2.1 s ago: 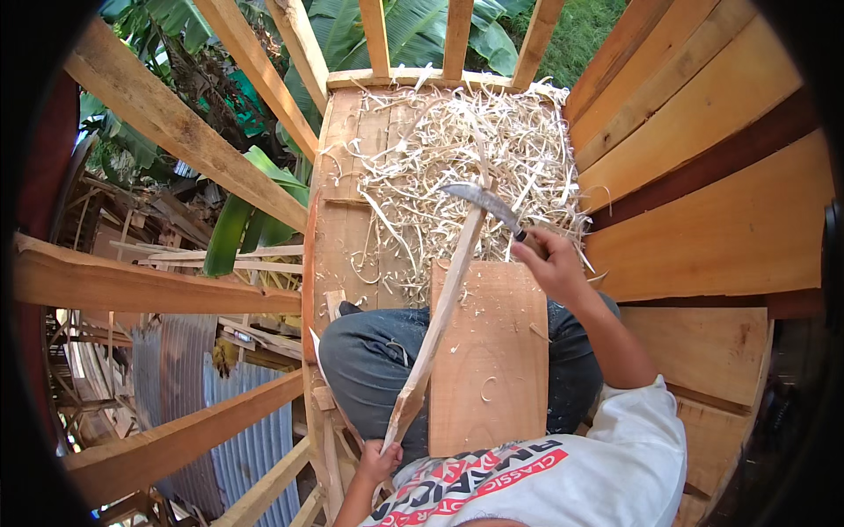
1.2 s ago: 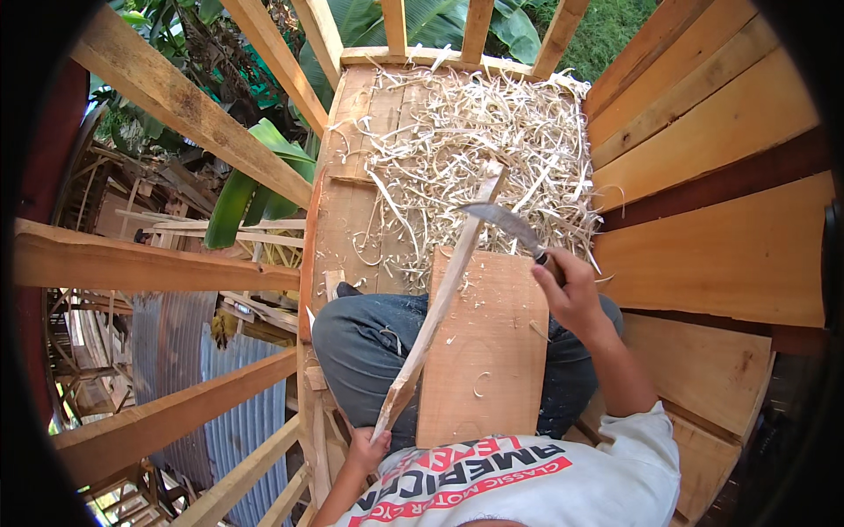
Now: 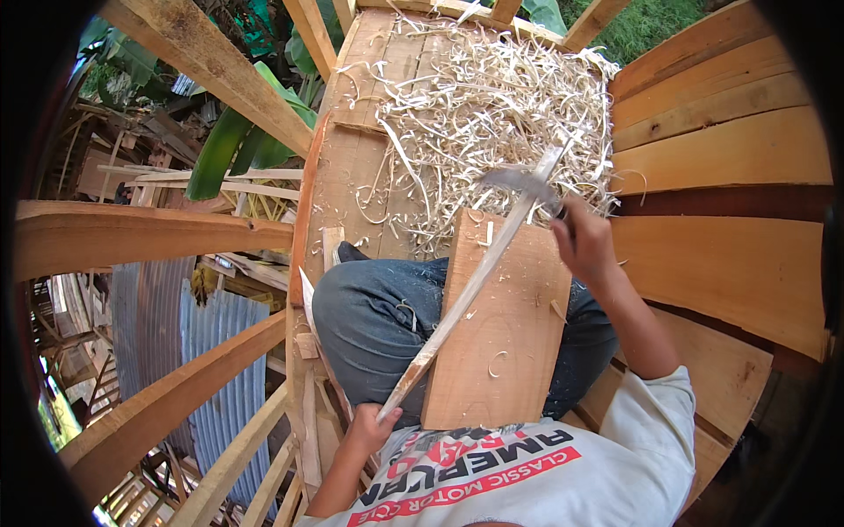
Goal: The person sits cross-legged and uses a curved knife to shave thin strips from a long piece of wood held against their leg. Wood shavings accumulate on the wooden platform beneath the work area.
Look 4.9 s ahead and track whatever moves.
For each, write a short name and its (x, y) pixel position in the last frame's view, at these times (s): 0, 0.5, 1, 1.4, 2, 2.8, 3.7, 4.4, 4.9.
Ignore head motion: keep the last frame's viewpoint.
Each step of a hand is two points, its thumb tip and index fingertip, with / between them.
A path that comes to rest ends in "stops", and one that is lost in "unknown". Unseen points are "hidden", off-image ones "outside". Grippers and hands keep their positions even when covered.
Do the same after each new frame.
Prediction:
curved knife with dark handle: (538, 188) (561, 163) (519, 246) (618, 144) (592, 176) (475, 325) (484, 309) (491, 293) (555, 206)
long carved wooden stick: (476, 281) (459, 276) (461, 291) (466, 286) (447, 269) (452, 274) (459, 282) stops
left hand: (400, 404)/(386, 423) (389, 406)/(375, 427) (392, 416)/(374, 436) (387, 417)/(370, 436) (388, 405)/(372, 426) (406, 404)/(385, 423) stops
right hand: (548, 221)/(562, 213) (562, 207)/(576, 209) (560, 227)/(570, 223) (592, 199)/(602, 205) (585, 205)/(578, 210) (490, 339)/(514, 332) (497, 321)/(524, 320) (502, 307)/(529, 309) (557, 231)/(570, 247)

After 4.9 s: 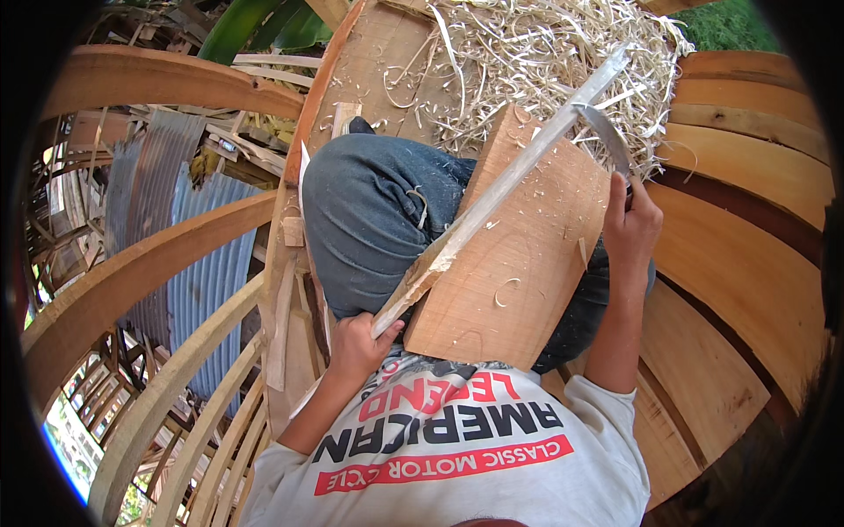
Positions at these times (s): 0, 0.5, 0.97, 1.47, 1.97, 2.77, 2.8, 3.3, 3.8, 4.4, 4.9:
curved knife with dark handle: (616, 148) (522, 224) (530, 193) (539, 169) (554, 143) (638, 75) (640, 76) (576, 106) (623, 84) (622, 80) (628, 85)
long carved wooden stick: (491, 198) (495, 194) (484, 182) (477, 184) (476, 179) (481, 176) (481, 177) (473, 176) (469, 170) (474, 165) (466, 172)
right hand: (612, 175)/(619, 198) (532, 245)/(559, 260) (532, 209)/(577, 227) (541, 185)/(584, 201) (551, 159)/(597, 184) (632, 86)/(648, 130) (632, 85)/(649, 129) (586, 126)/(612, 149) (626, 104)/(637, 134) (619, 108)/(626, 130) (631, 127)/(616, 126)

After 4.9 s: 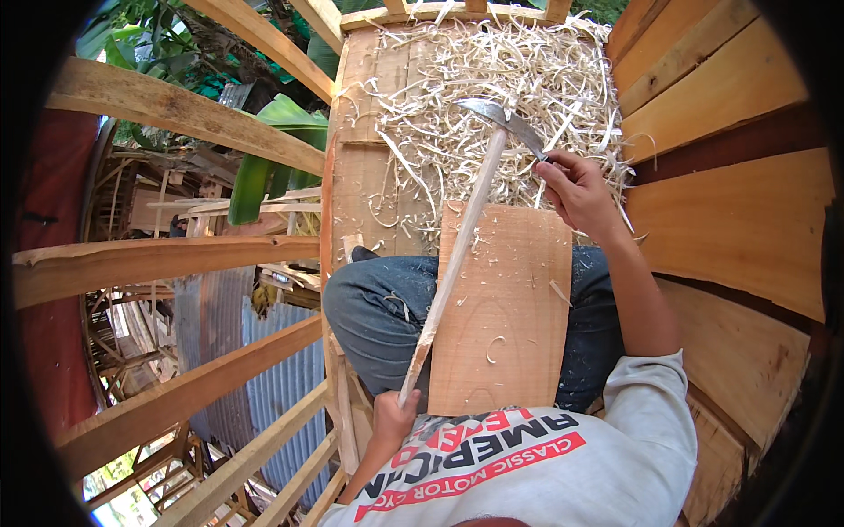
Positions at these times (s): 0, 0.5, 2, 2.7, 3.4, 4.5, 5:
curved knife with dark handle: (524, 132) (545, 132) (541, 138) (537, 136) (591, 117) (540, 141) (606, 120)
right hand: (541, 167)/(534, 172) (549, 183)/(544, 175) (561, 180)/(544, 172) (549, 182)/(535, 173) (590, 168)/(577, 149) (564, 176)/(545, 175) (595, 157)/(582, 169)

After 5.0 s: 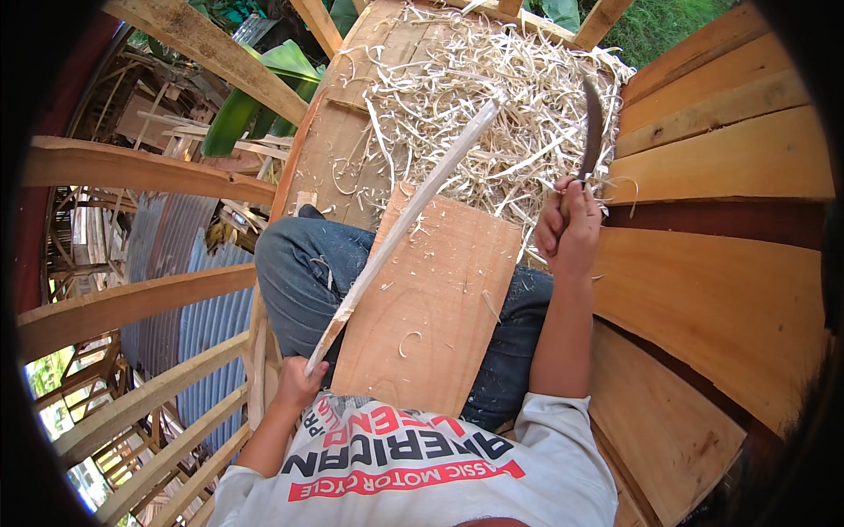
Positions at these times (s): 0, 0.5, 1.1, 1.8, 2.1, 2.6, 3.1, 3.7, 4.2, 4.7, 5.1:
curved knife with dark handle: (592, 148) (510, 147) (483, 162) (531, 147) (636, 165) (511, 157) (453, 244) (422, 289) (430, 269) (436, 259) (559, 170)
long carved wooden stick: (397, 233) (394, 242) (399, 239) (402, 239) (404, 237) (410, 240) (417, 244) (421, 254) (417, 249) (417, 248) (431, 254)
left hand: (329, 363)/(310, 378) (331, 362)/(311, 379) (329, 362)/(310, 378) (329, 361)/(310, 380) (329, 362)/(310, 380) (341, 367)/(318, 379) (338, 368)/(321, 378) (344, 371)/(321, 381) stops
right hand: (569, 181)/(551, 188) (508, 183)/(497, 196) (508, 193)/(496, 206) (527, 187)/(515, 197) (626, 173)/(609, 175) (517, 193)/(517, 187) (451, 263)/(480, 270) (419, 303)/(461, 309) (424, 283)/(470, 292) (431, 271)/(478, 279) (546, 183)/(569, 217)

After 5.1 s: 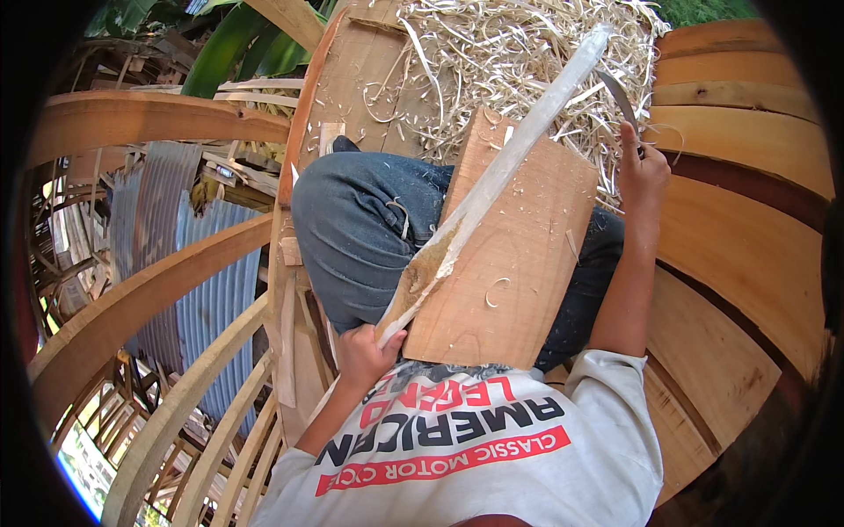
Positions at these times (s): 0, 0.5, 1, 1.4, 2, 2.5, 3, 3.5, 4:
curved knife with dark handle: (628, 113) (509, 228) (519, 185) (540, 143) (647, 102) (529, 140) (577, 65) (532, 103) (579, 43)
long carved wooden stick: (487, 190) (473, 180) (471, 174) (473, 173) (492, 182) (459, 171) (463, 173) (460, 158) (458, 167)
left hand: (406, 333)/(374, 346) (400, 335)/(368, 347) (403, 331)/(381, 337) (405, 332)/(381, 342) (400, 339)/(377, 345) (384, 333)/(370, 353) (391, 329)/(373, 350) stops
right hand: (620, 125)/(631, 159) (518, 257)/(533, 240) (530, 207)/(559, 215) (552, 164)/(581, 175) (637, 128)/(636, 153) (537, 158)/(572, 179) (581, 82)/(605, 116) (536, 124)/(571, 141) (573, 72)/(586, 103)

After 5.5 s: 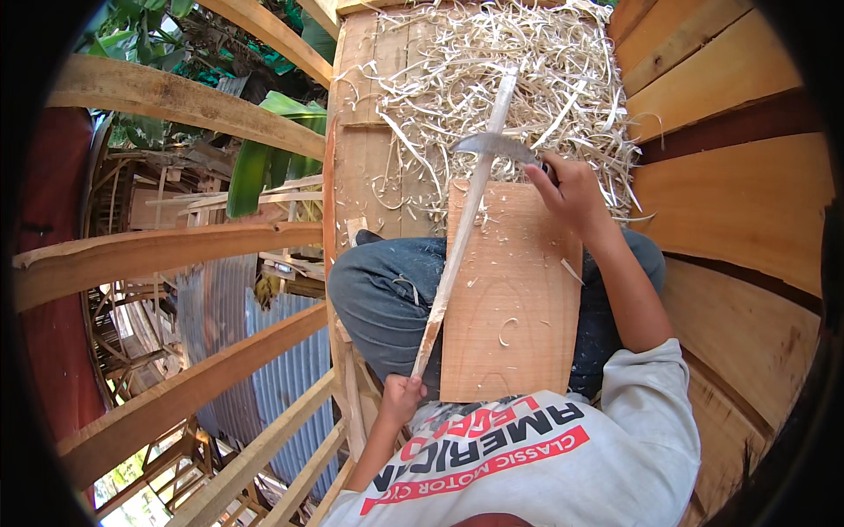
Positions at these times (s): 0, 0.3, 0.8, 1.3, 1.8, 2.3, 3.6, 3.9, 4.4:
curved knife with dark handle: (520, 153) (524, 126) (559, 129) (532, 101) (619, 41) (536, 201) (478, 253) (481, 233) (493, 170)
long carved wooden stick: (466, 225) (468, 225) (481, 226) (477, 228) (478, 229) (473, 228) (457, 232) (456, 226) (449, 232)
left hand: (417, 375)/(421, 397) (421, 374)/(422, 395) (440, 381)/(418, 398) (444, 377)/(423, 397) (447, 374)/(427, 394) (439, 374)/(422, 396) (411, 359)/(426, 395) stops
right hand: (529, 167)/(548, 177) (538, 141)/(557, 154) (566, 151)/(582, 178) (536, 114)/(585, 133) (622, 57)/(650, 98) (539, 217)/(570, 228) (482, 266)/(527, 260) (487, 241)/(531, 238) (489, 182)/(539, 184)

